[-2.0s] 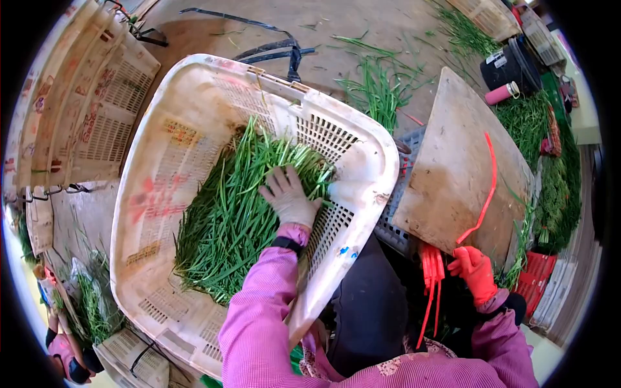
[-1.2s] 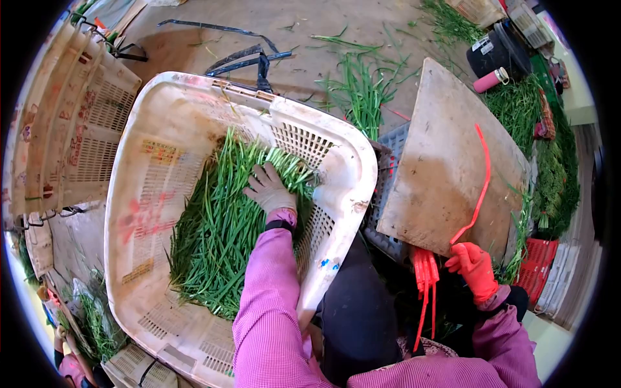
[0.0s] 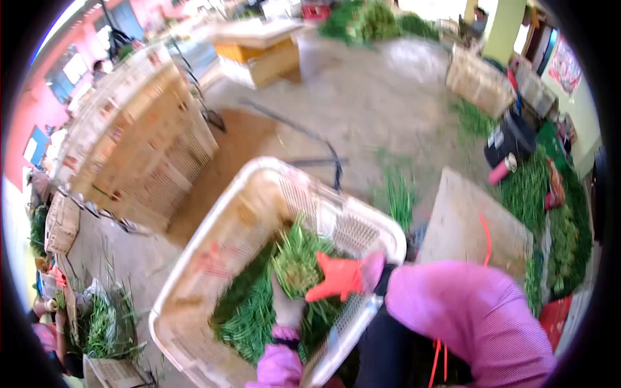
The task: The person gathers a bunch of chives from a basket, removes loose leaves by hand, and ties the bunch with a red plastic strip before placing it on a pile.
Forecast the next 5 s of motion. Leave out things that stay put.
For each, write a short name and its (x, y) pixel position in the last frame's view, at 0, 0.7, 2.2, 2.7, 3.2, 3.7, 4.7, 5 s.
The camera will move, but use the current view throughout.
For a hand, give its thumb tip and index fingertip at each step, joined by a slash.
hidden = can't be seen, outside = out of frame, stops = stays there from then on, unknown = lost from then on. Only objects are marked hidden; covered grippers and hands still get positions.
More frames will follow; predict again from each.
bunch of green chives: (301, 264) (295, 268) (297, 276) (300, 274) (310, 268) (305, 268) (320, 285) (514, 224)
left hand: (311, 284)/(276, 263) (315, 301)/(296, 286) (264, 296)/(263, 287) (268, 276)/(263, 263) (285, 262)/(302, 274) (290, 273)/(305, 272) (278, 308)/(276, 302) (322, 326)/(279, 289)
right hand: (309, 298)/(319, 253) (284, 287)/(298, 264) (284, 304)/(288, 296) (284, 310)/(285, 303) (282, 305)/(286, 291) (291, 312)/(290, 270) (355, 220)/(357, 219) (574, 167)/(551, 153)

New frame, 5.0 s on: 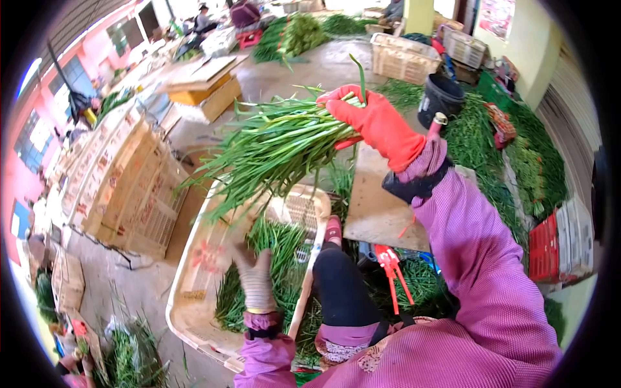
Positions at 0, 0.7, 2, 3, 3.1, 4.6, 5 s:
bunch of green chives: (281, 144) (479, 196) (446, 227) (494, 143) (492, 141) (473, 173) (460, 279)
left hand: (266, 248)/(241, 239) (461, 242)/(470, 238) (449, 277)/(447, 269) (480, 225)/(476, 206) (479, 214)/(476, 198) (462, 245)/(467, 254) (448, 280)/(461, 288)
right hand: (332, 102)/(325, 104) (471, 284)/(486, 273) (452, 262)/(440, 257) (492, 203)/(493, 178) (494, 201)/(492, 175) (489, 174)/(489, 170) (453, 312)/(447, 298)

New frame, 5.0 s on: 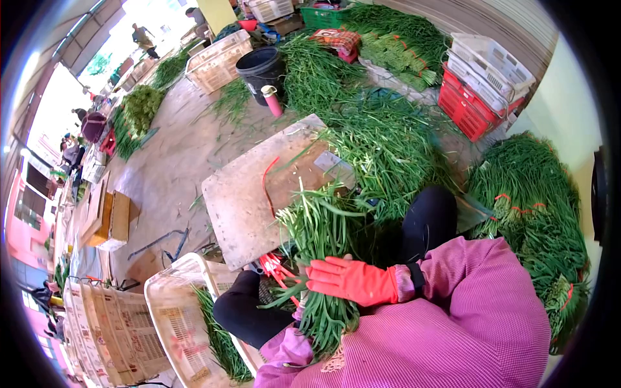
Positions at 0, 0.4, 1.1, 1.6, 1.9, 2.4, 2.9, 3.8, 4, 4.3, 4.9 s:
bunch of green chives: (322, 252) (320, 251) (302, 275) (305, 294) (301, 294) (290, 289) (291, 291) (296, 308) (288, 299) (270, 293) (276, 311)
handful of loose chive leaves: hidden hidden hidden hidden hidden hidden (323, 224) (324, 263) (349, 236) (376, 196) (290, 246)
left hand: (313, 260)/(333, 256) (329, 276)/(337, 280) (306, 327)/(313, 311) (313, 341)/(318, 328) (304, 349)/(310, 333) (278, 333)/(269, 320) (259, 334)/(249, 312) (257, 341)/(249, 313) (246, 339)/(238, 311) (233, 336)/(215, 311) (228, 348)/(232, 325)
right hand: (335, 288)/(315, 282) (326, 215)/(326, 180) (334, 203)/(329, 202) (314, 263)/(320, 261) (344, 184)/(341, 190) (315, 264)/(322, 266) (321, 237)/(323, 247) (335, 287)/(333, 290) (349, 246)/(345, 251) (378, 168)/(368, 178) (294, 265)/(300, 258)

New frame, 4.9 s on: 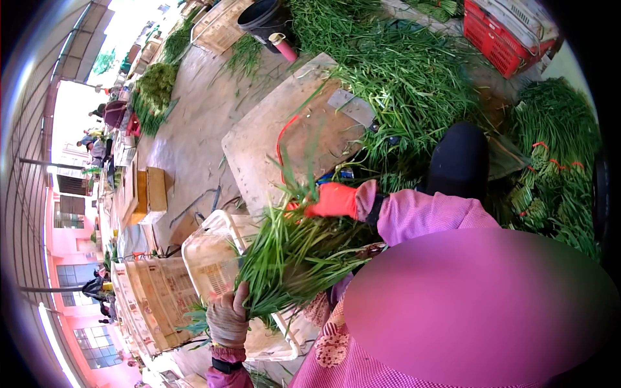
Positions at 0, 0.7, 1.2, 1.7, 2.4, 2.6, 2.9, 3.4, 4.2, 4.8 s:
bunch of green chives: (286, 264) (289, 264) (285, 257) (285, 257) (286, 255) (286, 255) (277, 252) (263, 235) (251, 228) (253, 227)
handful of loose chive leaves: (303, 194) (308, 185) (310, 185) (303, 188) (326, 150) (300, 144) (305, 133) (323, 183) (344, 167) (308, 190)
left hand: (242, 302)/(241, 280) (242, 299)/(249, 284) (228, 295)/(237, 280) (227, 290)/(237, 273) (225, 289)/(240, 273) (226, 286)/(241, 271) (213, 281)/(226, 265) (201, 267)/(210, 245) (193, 261)/(190, 234) (199, 259)/(192, 229)
right hand: (307, 214)/(316, 206) (310, 204)/(321, 197) (312, 197)/(304, 204) (303, 216)/(303, 211) (314, 162)/(321, 166) (302, 171)/(308, 158) (307, 142)/(324, 138) (307, 191)/(320, 199) (337, 167)/(342, 172) (301, 206)/(302, 213)

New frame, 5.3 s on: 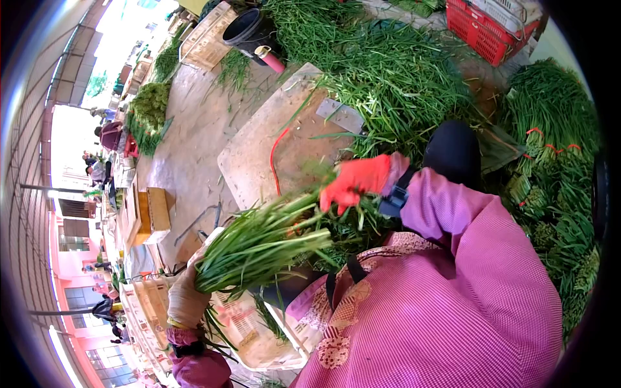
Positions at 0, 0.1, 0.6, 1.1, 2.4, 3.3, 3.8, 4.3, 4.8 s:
bunch of green chives: (252, 247) (244, 247) (260, 242) (271, 251) (270, 248) (274, 247) (276, 250) (277, 252) (277, 255)
handful of loose chive leaves: (335, 189) (362, 163) (335, 164) (343, 169) (316, 202) (307, 204) (323, 155) (313, 188) (298, 188)
left hand: (210, 279)/(201, 256) (208, 280)/(197, 260) (233, 287)/(229, 268) (248, 302)/(247, 292) (257, 292)/(259, 287) (269, 295)/(267, 276) (259, 295)/(266, 281) unknown
right hand: (328, 195)/(332, 205) (344, 140)/(341, 155) (312, 154)/(313, 157) (321, 156)/(318, 161) (308, 218)/(325, 232) (297, 231)/(313, 218) (316, 170)/(321, 166) (310, 208)/(308, 215) (304, 205)/(293, 197)

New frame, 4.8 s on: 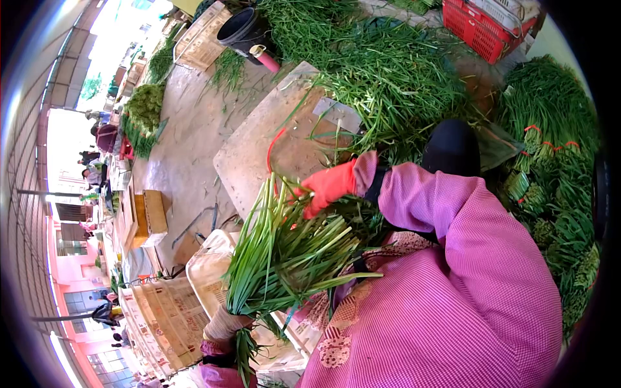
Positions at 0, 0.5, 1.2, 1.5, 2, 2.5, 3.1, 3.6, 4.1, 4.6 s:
left hand: (254, 311)/(259, 297) (259, 311)/(259, 296) (263, 309)/(262, 295) (267, 305)/(265, 287) (262, 316)/(260, 294) (260, 318)/(260, 304) (266, 314)/(264, 297) stops
right hand: (303, 207)/(291, 198) (333, 135)/(336, 99) (344, 112)/(344, 105) (278, 224)/(292, 226) (330, 104)/(332, 109) (326, 111)/(323, 119) (288, 212)/(282, 210) (332, 152)/(327, 116) (310, 205)/(315, 204) (326, 178)/(325, 170)

